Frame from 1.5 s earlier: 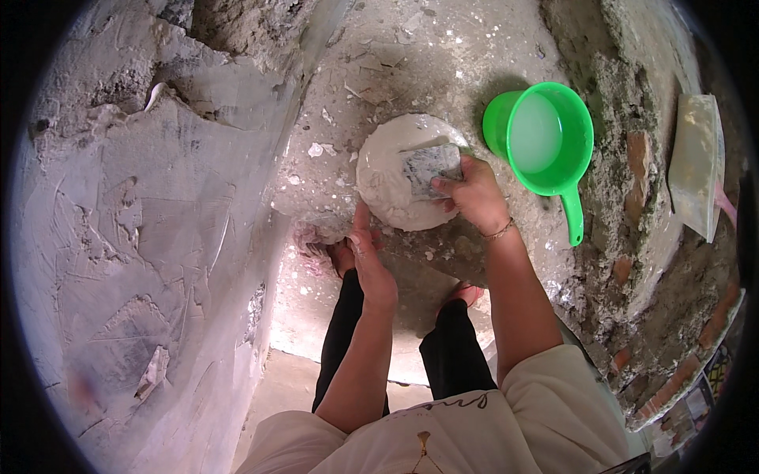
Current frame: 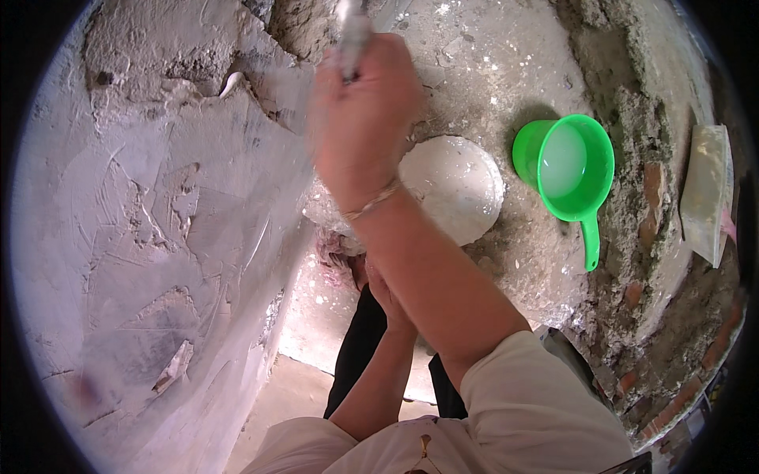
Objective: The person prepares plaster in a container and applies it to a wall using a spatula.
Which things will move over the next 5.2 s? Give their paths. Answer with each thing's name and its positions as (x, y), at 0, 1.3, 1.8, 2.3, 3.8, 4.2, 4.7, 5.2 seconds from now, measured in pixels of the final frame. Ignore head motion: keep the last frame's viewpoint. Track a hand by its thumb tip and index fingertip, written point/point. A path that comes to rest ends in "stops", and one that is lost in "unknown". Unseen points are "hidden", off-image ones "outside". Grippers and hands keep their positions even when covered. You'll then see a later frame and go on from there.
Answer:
flat plaster-covered spatula: (351, 36) (408, 11) (438, 15) (457, 10) outside outside outside outside
right hand: (343, 54)/(354, 20) (381, 11)/(388, 7) (403, 41)/(404, 53) (425, 17)/(419, 15) (415, 8)/(412, 14) (440, 5)/(436, 13) outside outside

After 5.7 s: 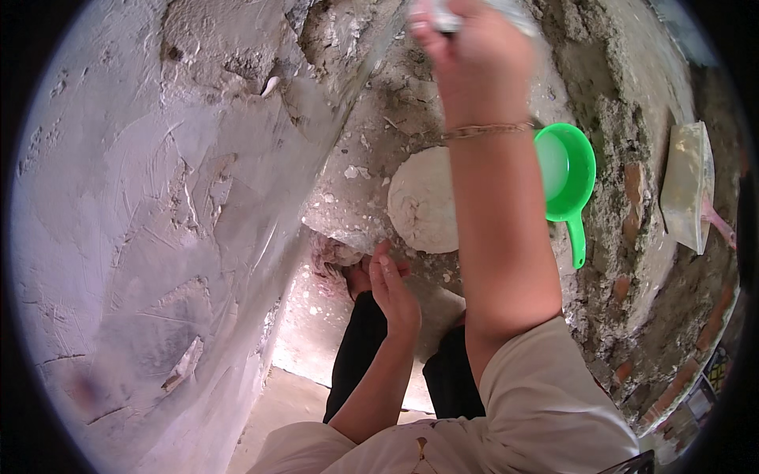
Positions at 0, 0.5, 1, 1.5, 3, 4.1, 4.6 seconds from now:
flat plaster-covered spatula: (480, 12) (459, 22) (390, 99) (385, 120) (401, 80) (350, 40) (300, 107)
left hand: (379, 257)/(385, 241) (380, 257)/(383, 241) (377, 259)/(384, 244) (382, 260)/(385, 244) (380, 264)/(374, 255) stops
right hand: (442, 2)/(427, 5) (428, 11)/(418, 13) (373, 97)/(383, 94) (370, 164)/(370, 123) (390, 118)/(397, 83) (348, 82)/(352, 44) (326, 160)/(327, 106)

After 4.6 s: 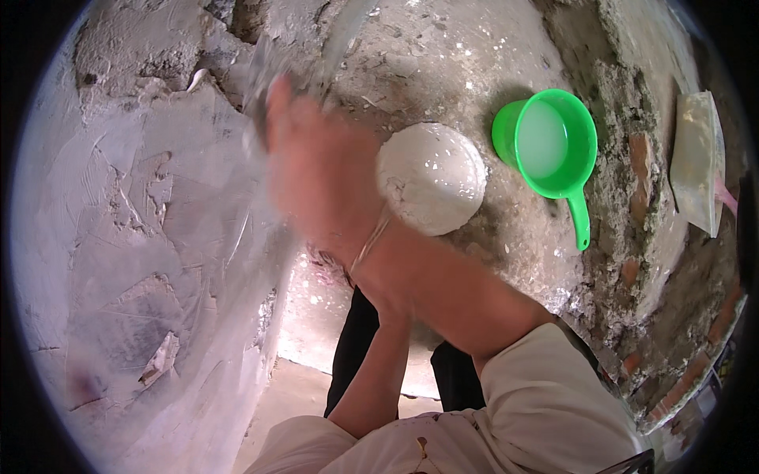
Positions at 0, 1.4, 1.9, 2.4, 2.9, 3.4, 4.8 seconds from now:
flat plaster-covered spatula: (263, 95) (465, 197) (464, 202) (466, 206) (448, 203) (459, 198) (275, 69)
left hand: (371, 254)/(371, 240) (376, 232)/(367, 209) (390, 231)/(376, 206) (410, 234)/(389, 205) (428, 237)/(399, 205) (433, 232)/(411, 197) (384, 257)/(384, 235)
right hand: (296, 146)/(292, 90) (467, 209)/(479, 189) (465, 211)/(473, 186) (472, 216)/(477, 194) (449, 216)/(453, 192) (458, 211)/(458, 191) (291, 88)/(275, 27)

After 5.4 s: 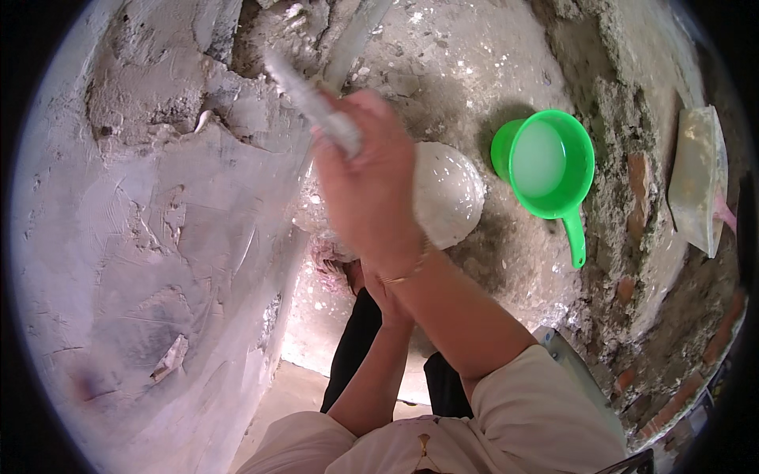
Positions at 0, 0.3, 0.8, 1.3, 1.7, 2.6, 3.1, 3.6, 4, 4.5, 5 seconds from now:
flat plaster-covered spatula: (313, 104) (345, 41) (295, 103) (253, 108) (330, 43) (362, 95) (362, 88) (358, 117) (326, 100) (288, 67) (294, 62)
left hand: (381, 259)/(383, 239) (371, 248)/(373, 227) (379, 255)/(382, 235) (367, 255)/(368, 232) (368, 251)/(371, 231) (364, 256)/(367, 237) (365, 255)/(367, 237) (364, 255)/(365, 238) (365, 255)/(366, 238) (365, 251)/(367, 232) (377, 255)/(379, 238)
right hand: (329, 136)/(315, 93) (343, 69)/(345, 38) (312, 132)/(304, 90) (271, 127)/(256, 88) (326, 76)/(325, 56) (357, 120)/(355, 93) (348, 133)/(351, 107) (355, 131)/(346, 126) (323, 127)/(315, 129) (276, 96)/(270, 106) (292, 88)/(301, 57)

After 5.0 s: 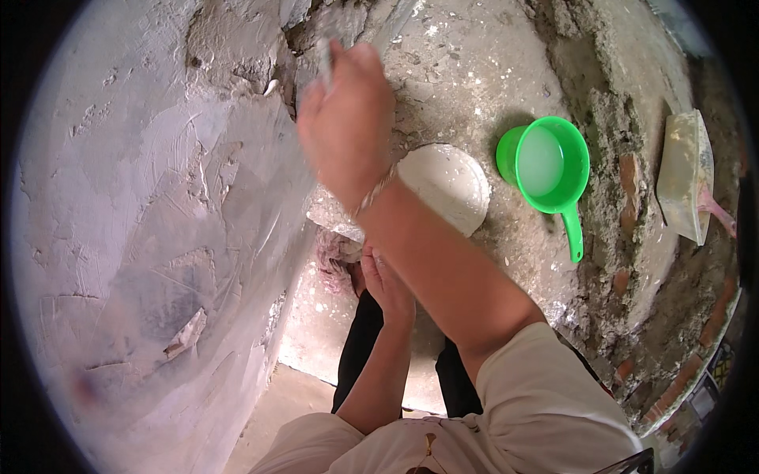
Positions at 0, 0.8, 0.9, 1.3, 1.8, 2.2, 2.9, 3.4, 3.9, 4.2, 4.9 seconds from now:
flat plaster-covered spatula: (325, 62) (358, 98) (399, 76) (383, 128) (373, 88) (450, 134) (440, 211) (430, 198) (485, 228) (490, 209) (471, 215)
left hand: (381, 253)/(382, 238) (372, 254)/(371, 238) (375, 251)/(375, 237) (377, 256)/(373, 242) (373, 255)/(362, 246) (370, 253)/(359, 244) (396, 240)/(382, 226) (371, 234)/(374, 222) (320, 235)/(330, 223) (366, 227)/(359, 215) (408, 249)/(389, 214)
right hand: (321, 85)/(331, 57) (341, 119)/(349, 108) (376, 102)/(384, 96) (367, 149)/(375, 144) (376, 98)/(377, 80) (440, 161)/(437, 151) (448, 232)/(436, 201) (434, 225)/(418, 197) (492, 230)/(491, 222) (498, 214)/(504, 197) (477, 219)/(477, 205)

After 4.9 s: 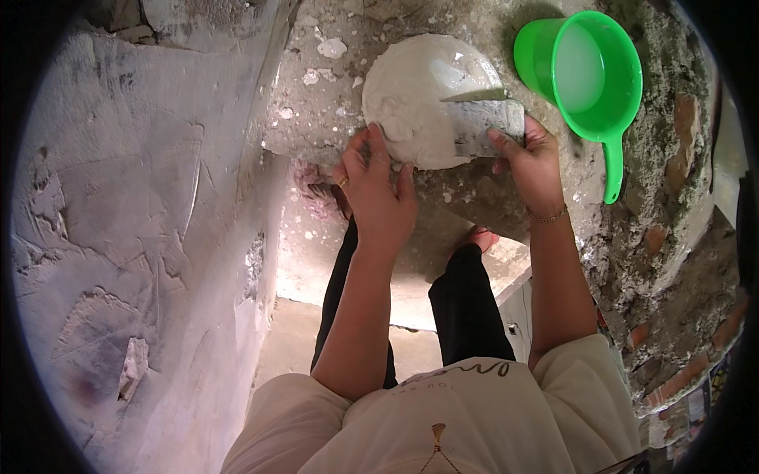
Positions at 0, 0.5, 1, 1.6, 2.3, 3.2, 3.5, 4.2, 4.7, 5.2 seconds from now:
flat plaster-covered spatula: (484, 127) (443, 113) (445, 117) outside hidden hidden hidden hidden outside outside
left hand: (403, 169)/(375, 126) (406, 172)/(388, 127) (426, 167)/(391, 117) (357, 161)/(338, 139) (361, 160)/(347, 142) (368, 159)/(354, 142) (366, 162)/(351, 146) (376, 159)/(359, 142) (374, 164)/(357, 144) (364, 164)/(346, 149)
right hand: (492, 132)/(492, 114) (449, 122)/(448, 100) (465, 120)/(460, 104) outside unknown

